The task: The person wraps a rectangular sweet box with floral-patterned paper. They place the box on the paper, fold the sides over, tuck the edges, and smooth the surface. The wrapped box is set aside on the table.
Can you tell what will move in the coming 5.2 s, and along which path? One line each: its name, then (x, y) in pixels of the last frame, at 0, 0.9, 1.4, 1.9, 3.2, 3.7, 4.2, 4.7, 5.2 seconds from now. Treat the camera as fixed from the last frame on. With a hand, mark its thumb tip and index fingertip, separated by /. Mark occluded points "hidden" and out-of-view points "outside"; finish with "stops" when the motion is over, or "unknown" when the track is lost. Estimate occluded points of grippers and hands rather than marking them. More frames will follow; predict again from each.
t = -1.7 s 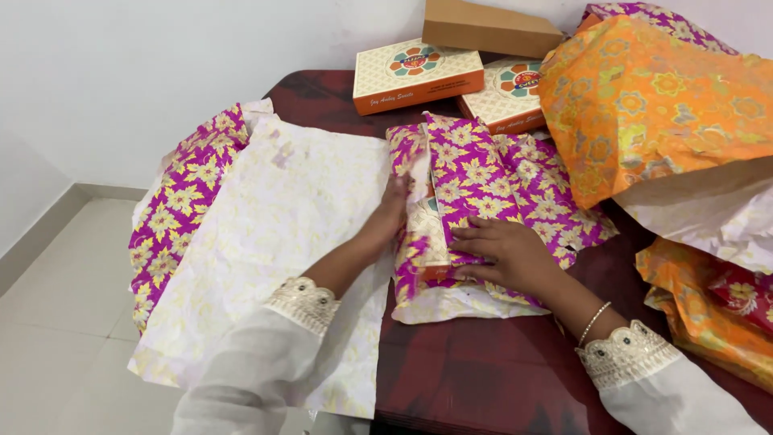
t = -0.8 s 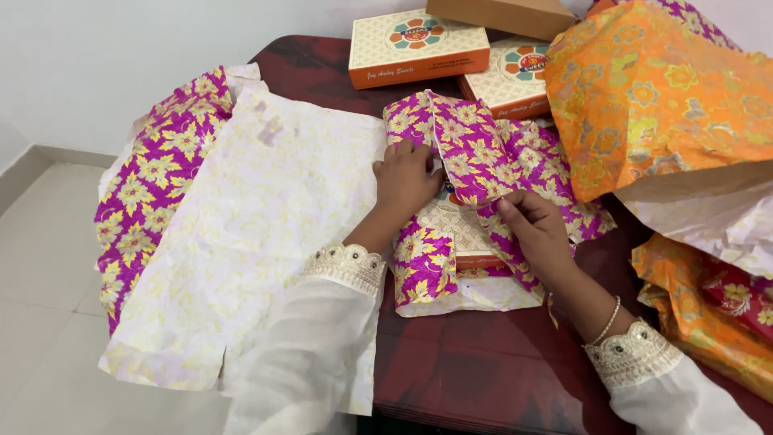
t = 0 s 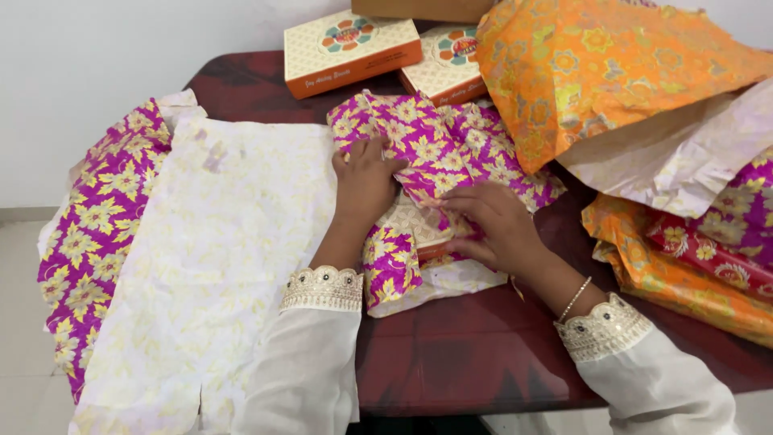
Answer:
left hand: (394, 178)/(404, 165) (403, 165)/(401, 153) (407, 180)/(405, 149) stops
right hand: (445, 245)/(446, 203) (453, 256)/(449, 247) (449, 260)/(442, 244) (410, 275)/(390, 268) (371, 346)/(354, 314) (407, 300)/(379, 306) (425, 275)/(410, 266) (450, 237)/(443, 221) (440, 237)/(437, 220)

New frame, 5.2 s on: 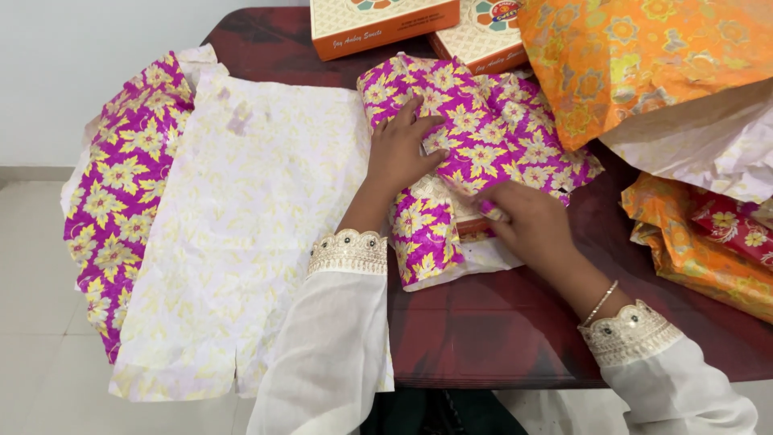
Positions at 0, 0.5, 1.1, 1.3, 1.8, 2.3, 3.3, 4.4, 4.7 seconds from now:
magenta floral wrapping paper around a sweet box: (444, 167) (446, 170) (454, 169) (454, 169) (452, 172) (453, 170) stops
left hand: (446, 157)/(441, 120) (446, 156)/(438, 121) (447, 156)/(440, 121) (446, 155)/(438, 121) (447, 155)/(440, 121) (446, 155)/(440, 122) (446, 155)/(440, 123) (443, 157)/(440, 111) (448, 155)/(432, 90)
right hand: (481, 213)/(479, 194) (495, 233)/(480, 197) (504, 204)/(496, 165) (485, 258)/(485, 191) (498, 206)/(500, 189) (498, 199)/(492, 174) (510, 193)/(496, 165) (430, 256)/(438, 205) (470, 157)/(463, 139)

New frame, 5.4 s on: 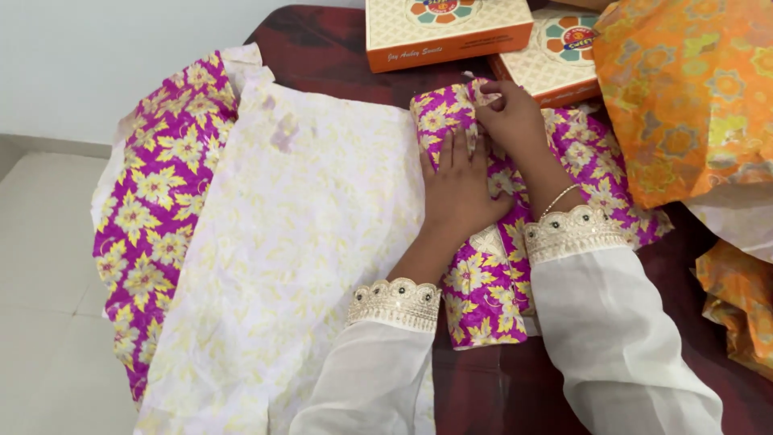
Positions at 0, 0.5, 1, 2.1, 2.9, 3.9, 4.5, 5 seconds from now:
magenta floral wrapping paper around a sweet box: (495, 208) (494, 206) (497, 208) (496, 217) (490, 214) (493, 219) (495, 219) (502, 225)
left hand: (505, 195)/(475, 132) (502, 194)/(484, 133) (502, 197)/(479, 135) (502, 206)/(482, 143) (503, 192)/(479, 150) (508, 194)/(482, 148) (506, 197)/(480, 158) (505, 195)/(482, 152)
right hand: (475, 110)/(484, 88) (489, 99)/(486, 69) (525, 80)/(530, 63) (511, 107)/(515, 98) (514, 92)/(530, 75) (493, 90)/(511, 58) (511, 86)/(548, 49) (514, 126)/(533, 79)

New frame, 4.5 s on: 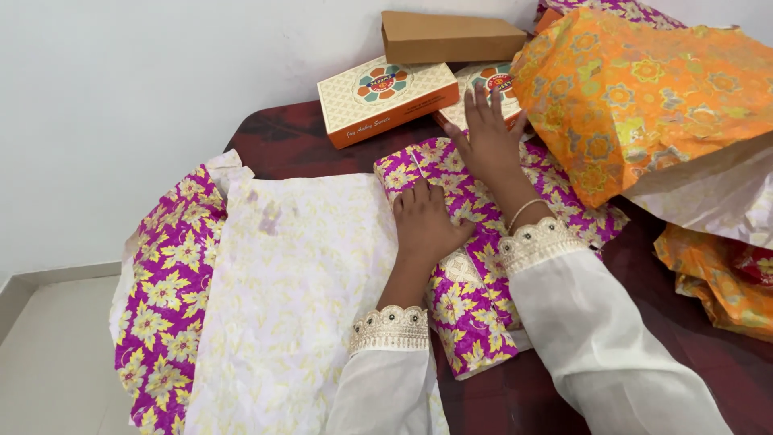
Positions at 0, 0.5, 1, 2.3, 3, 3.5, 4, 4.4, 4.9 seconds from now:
magenta floral wrapping paper around a sweet box: (466, 244) (473, 248) (472, 244) (486, 252) (482, 249) stops
left hand: (468, 224)/(438, 196) (466, 222)/(437, 191) (447, 206)/(439, 183) (477, 310)/(476, 286) (498, 317)/(499, 279) (488, 314)/(491, 275) stops
right hand: (446, 133)/(468, 97) (457, 164)/(462, 123) (437, 260)/(451, 187) (455, 227)/(441, 192) (474, 240)/(466, 202) (478, 398)/(453, 359) (462, 398)/(440, 355) (490, 381)/(468, 355) (554, 300)/(554, 257)

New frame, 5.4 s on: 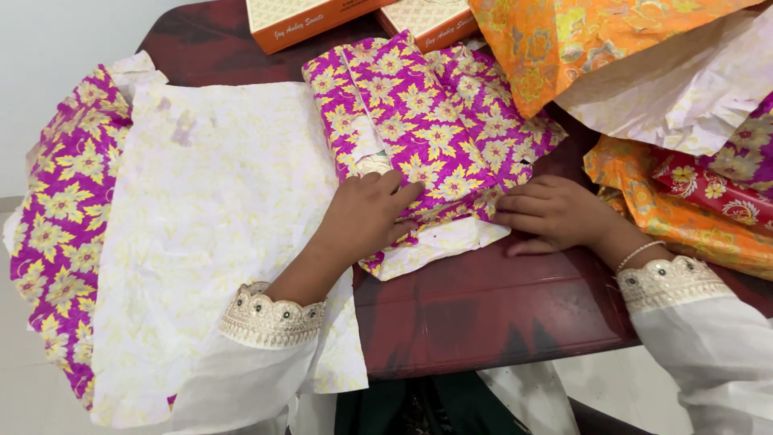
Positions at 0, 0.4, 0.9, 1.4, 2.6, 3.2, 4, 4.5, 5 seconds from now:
left hand: (411, 231)/(417, 190) (410, 234)/(415, 195) (428, 263)/(415, 192) (386, 278)/(383, 236) (381, 237)/(405, 207) (382, 234)/(412, 206) (389, 229)/(422, 201) (382, 234)/(412, 192) (365, 259)/(354, 243)
right hand: (510, 244)/(500, 216) (507, 217)/(501, 207) (497, 196)/(500, 194) (495, 192)/(498, 188) (496, 197)/(496, 191) (493, 191)/(496, 189) (484, 183)/(493, 174) stops

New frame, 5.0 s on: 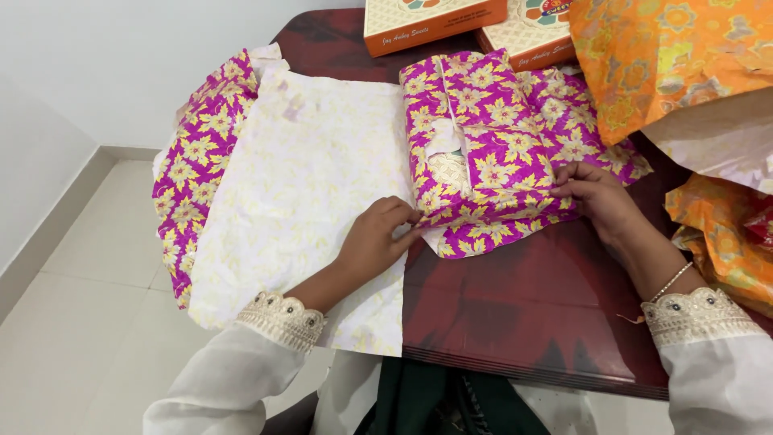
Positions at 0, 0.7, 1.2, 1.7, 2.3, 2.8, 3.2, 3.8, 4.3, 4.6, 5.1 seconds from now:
left hand: (423, 238)/(416, 222) (420, 263)/(422, 253) (429, 256)/(418, 238) (502, 233)/(518, 214) (504, 226)/(512, 212) (491, 226)/(514, 216) (505, 224)/(520, 211) (515, 212)/(526, 198) (520, 227)/(546, 216) (527, 236)/(542, 214) (530, 235)/(544, 218)
right hand: (558, 190)/(563, 183) (562, 230)/(558, 194) (561, 231)/(579, 213) (545, 236)/(554, 214) (575, 189)/(571, 201) (560, 196)/(561, 173) (579, 180)/(571, 165) (634, 172)/(573, 220) (606, 200)/(552, 224) (590, 218)/(552, 229) (582, 274)/(554, 269)

